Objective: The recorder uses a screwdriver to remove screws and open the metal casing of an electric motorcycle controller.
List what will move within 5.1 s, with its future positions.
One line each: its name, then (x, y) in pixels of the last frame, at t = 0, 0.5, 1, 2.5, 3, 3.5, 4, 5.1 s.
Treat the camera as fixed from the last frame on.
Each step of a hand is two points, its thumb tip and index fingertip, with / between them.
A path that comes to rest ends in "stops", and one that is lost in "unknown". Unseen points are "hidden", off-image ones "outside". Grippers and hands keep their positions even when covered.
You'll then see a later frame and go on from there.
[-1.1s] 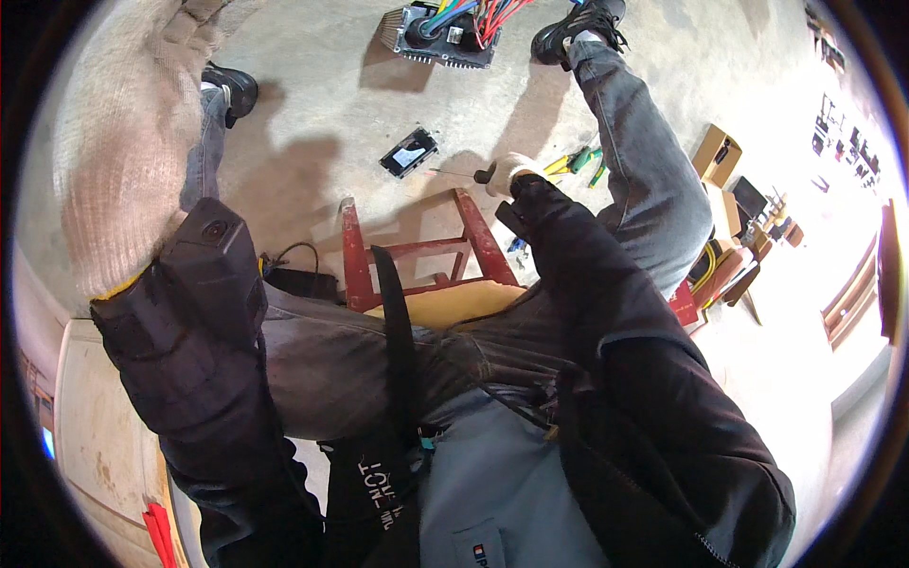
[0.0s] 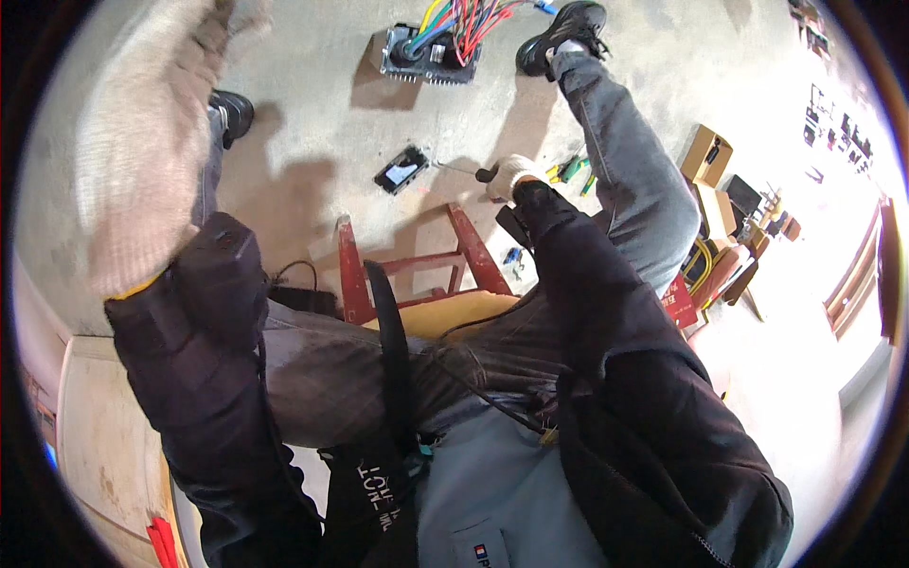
black and red screwdriver: (483, 175) (463, 153) (541, 184) (524, 188) (525, 194) (491, 169) (495, 167) (579, 151)
left hand: (193, 12)/outside (291, 63)/(293, 71) (358, 49)/(395, 82) (332, 61)/(363, 40) (341, 51)/(368, 31) (339, 34)/(366, 22) (338, 30)/(371, 7) (428, 71)/(365, 47)
right hand: (494, 191)/(499, 187) (488, 182)/(483, 150) (566, 244)/(559, 181) (546, 249)/(536, 184) (549, 268)/(535, 206) (521, 226)/(506, 188) (519, 251)/(518, 177) (599, 198)/(608, 166)

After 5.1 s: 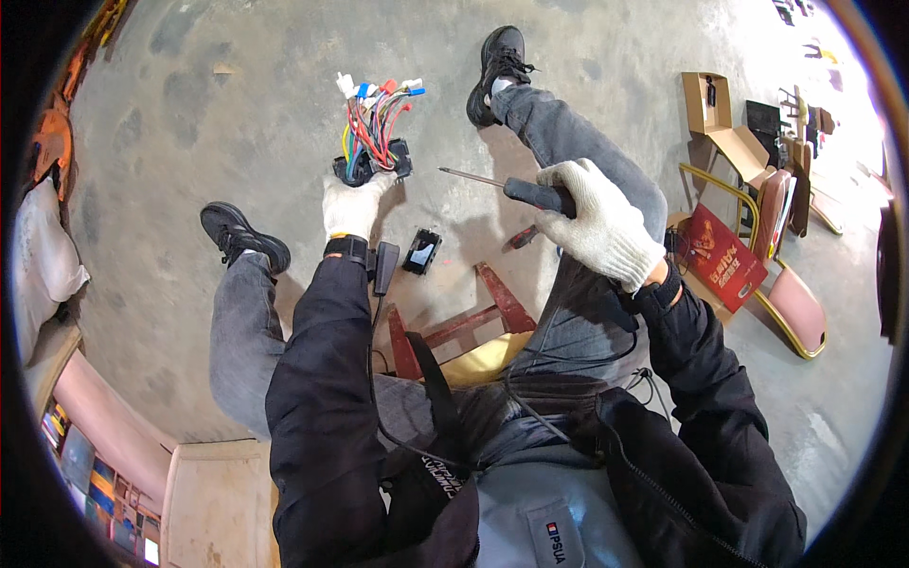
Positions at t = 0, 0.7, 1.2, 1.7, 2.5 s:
black and red screwdriver: (513, 187) (463, 182) (457, 181) (450, 180) (427, 181)
left hand: (390, 174)/(342, 172) (389, 176)/(352, 180) (398, 176)/(354, 178) (398, 173)/(356, 176) (398, 172)/(362, 175)
right hand: (548, 218)/(548, 185) (498, 208)/(489, 174) (488, 204)/(478, 173) (481, 206)/(465, 176) (459, 195)/(436, 159)

